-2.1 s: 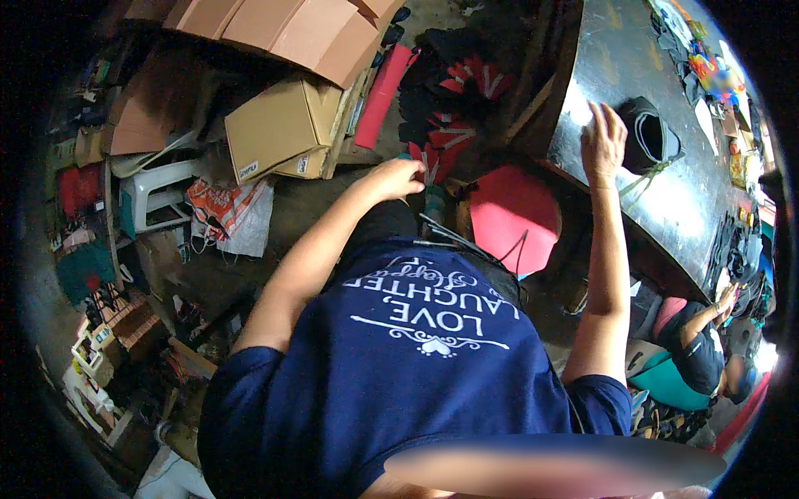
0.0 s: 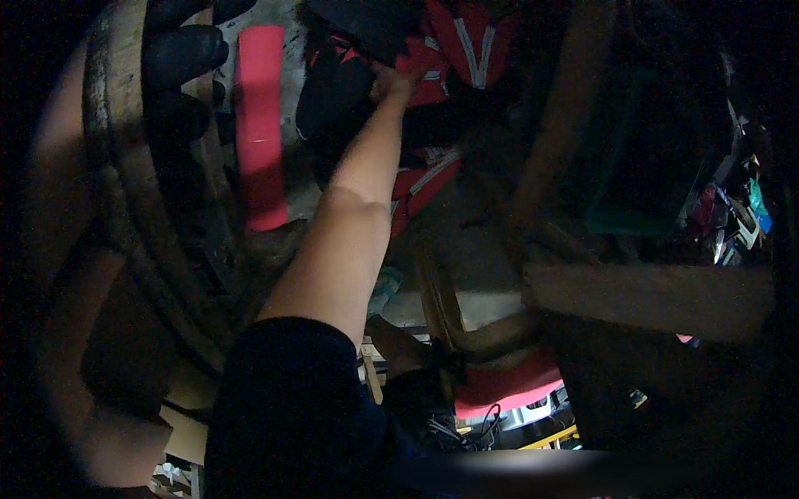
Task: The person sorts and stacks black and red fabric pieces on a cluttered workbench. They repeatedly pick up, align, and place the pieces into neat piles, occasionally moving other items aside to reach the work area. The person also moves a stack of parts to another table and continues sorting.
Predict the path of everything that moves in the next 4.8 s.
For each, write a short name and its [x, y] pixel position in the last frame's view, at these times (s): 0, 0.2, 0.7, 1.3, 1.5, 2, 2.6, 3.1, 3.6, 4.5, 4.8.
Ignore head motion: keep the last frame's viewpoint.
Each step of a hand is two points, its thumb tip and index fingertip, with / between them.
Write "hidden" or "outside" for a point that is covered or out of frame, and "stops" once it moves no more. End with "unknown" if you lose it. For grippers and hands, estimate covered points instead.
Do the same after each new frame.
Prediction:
bunch of red and black fabric shoe uppers: [399, 69] [406, 67] [554, 444] hidden hidden hidden hidden hidden hidden hidden hidden
red shoe upper with white stripes: [424, 182] [424, 182] [424, 182] [424, 182] [424, 182] [424, 182] [424, 182] [424, 182] [408, 224] [488, 165] hidden
left hand: [427, 76]/[383, 75] [431, 79]/[407, 67] [495, 448]/[496, 411] unknown
right hand: [699, 464]/[738, 406] [693, 481]/[739, 419] [703, 423]/[743, 394] [714, 374]/[757, 349] unknown

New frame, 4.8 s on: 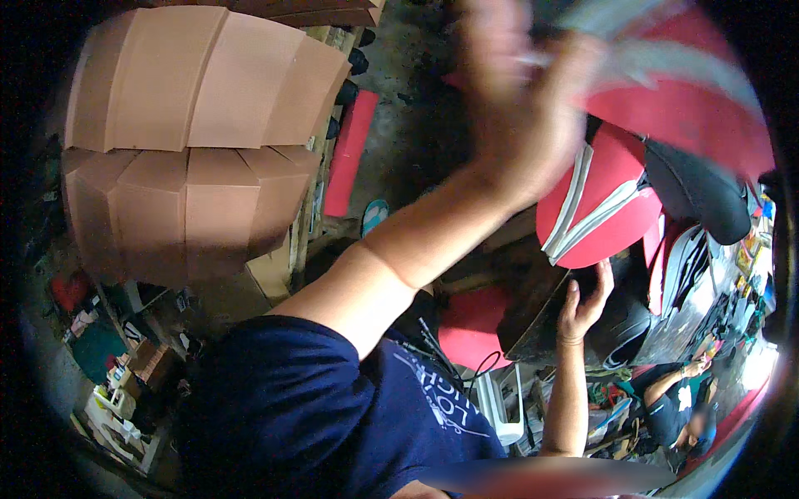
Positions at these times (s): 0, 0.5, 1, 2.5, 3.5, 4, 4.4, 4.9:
bunch of red and black fabric shoe uppers: [662, 206] [662, 206] [662, 206] [662, 206] [662, 206] [662, 206] [662, 206] [680, 157]
black-backed shoe upper: hidden hidden hidden [479, 168] [454, 44] hidden hidden [611, 65]
left hand: [601, 73]/outside [542, 111]/[545, 93] [457, 116]/[454, 102] [450, 117]/[442, 108] [418, 57]/[426, 69] unknown
right hand: [575, 280]/[602, 259] [604, 289]/[628, 286] [620, 220]/[664, 201] unknown

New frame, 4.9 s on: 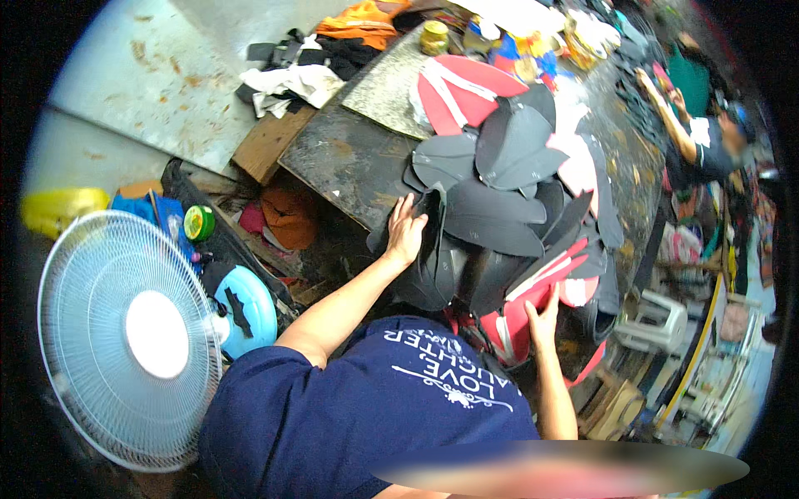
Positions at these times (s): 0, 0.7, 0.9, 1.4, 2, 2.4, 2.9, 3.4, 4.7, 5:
bunch of red and black fabric shoe uppers: [506, 206] [532, 216] [532, 211] [503, 229] [514, 211] [502, 174] [571, 159] [585, 178] [568, 161] [568, 161]
black and red fabric panel: hidden hidden hidden hidden hidden hidden [429, 128] [515, 137] [470, 92] [453, 89]
left hand: [422, 215]/[415, 197] [503, 217]/[496, 199] [520, 215]/[516, 203] [402, 246]/[382, 224] [453, 260]/[455, 258] [540, 175]/[538, 185] [460, 164]/[463, 136] [483, 150]/[494, 127] [435, 125]/[445, 106] [436, 127]/[446, 104]
right hand: [522, 303]/[554, 281] [544, 235]/[565, 231] [559, 217]/[562, 214] [500, 271]/[508, 250] [490, 266]/[505, 247] [558, 247]/[568, 231] [571, 195]/[573, 177] [606, 214]/[612, 198] [490, 132]/[489, 121] [463, 123]/[475, 93]

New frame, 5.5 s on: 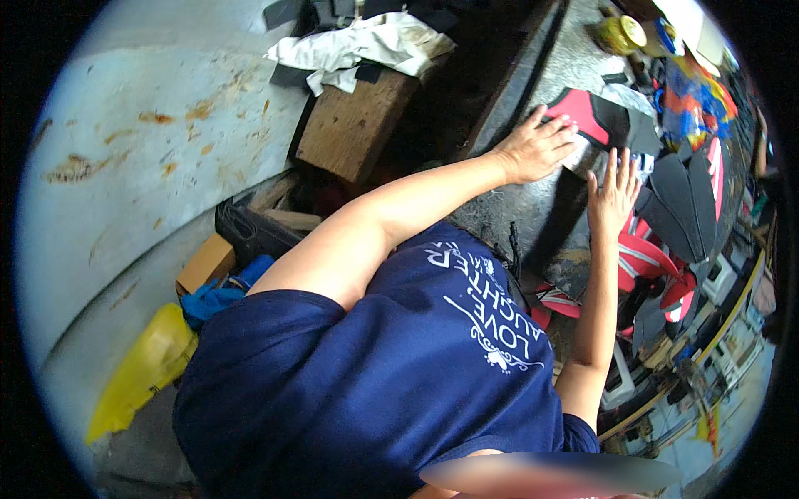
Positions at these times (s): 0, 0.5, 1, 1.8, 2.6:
black and red fabric panel: [602, 120] [602, 120] [602, 120] [602, 120] [618, 120]
left hand: [560, 164]/[572, 145] [564, 164]/[578, 147] [561, 177]/[577, 150] [560, 188]/[576, 175] [563, 143]/[583, 135]
right hand: [591, 171]/[615, 148] [570, 171]/[600, 149] [568, 179]/[600, 156] [570, 190]/[599, 173] [558, 196]/[597, 201]

